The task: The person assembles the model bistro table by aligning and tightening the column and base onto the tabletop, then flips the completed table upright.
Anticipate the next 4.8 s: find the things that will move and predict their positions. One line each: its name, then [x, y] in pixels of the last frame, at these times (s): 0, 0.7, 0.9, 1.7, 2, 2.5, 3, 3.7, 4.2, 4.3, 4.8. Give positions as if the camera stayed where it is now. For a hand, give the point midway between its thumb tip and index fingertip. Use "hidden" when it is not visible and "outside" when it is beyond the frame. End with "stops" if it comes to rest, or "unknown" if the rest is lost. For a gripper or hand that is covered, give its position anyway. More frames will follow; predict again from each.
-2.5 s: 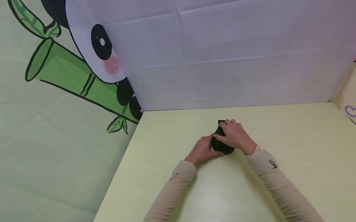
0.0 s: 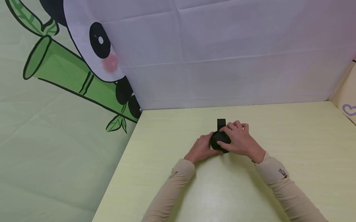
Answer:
right hand: [215, 137] [213, 139] [210, 138] [207, 136] [208, 135] [209, 135] [211, 134] [211, 130] [214, 132] stops

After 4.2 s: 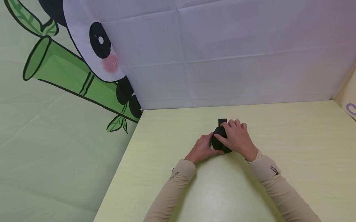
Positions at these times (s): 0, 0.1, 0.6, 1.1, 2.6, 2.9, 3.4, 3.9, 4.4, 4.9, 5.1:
black model table leg: [219, 134] [219, 134] [221, 136] [221, 138] [219, 139] [218, 139] [215, 140] stops
right hand: [215, 133] [216, 133] [216, 135] [217, 138] [213, 139] [214, 138] [214, 140] [210, 138] stops

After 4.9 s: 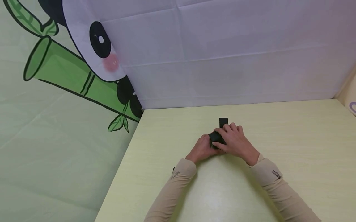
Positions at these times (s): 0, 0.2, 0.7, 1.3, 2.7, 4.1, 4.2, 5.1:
black round model table: [224, 141] [224, 141] [224, 141] [224, 141] [225, 141] [233, 135] stops
left hand: [217, 143] [218, 144] [217, 145] [217, 144] [214, 144] [219, 135] stops
right hand: [210, 136] [210, 136] [210, 137] [212, 133] [227, 146] [238, 133] stops

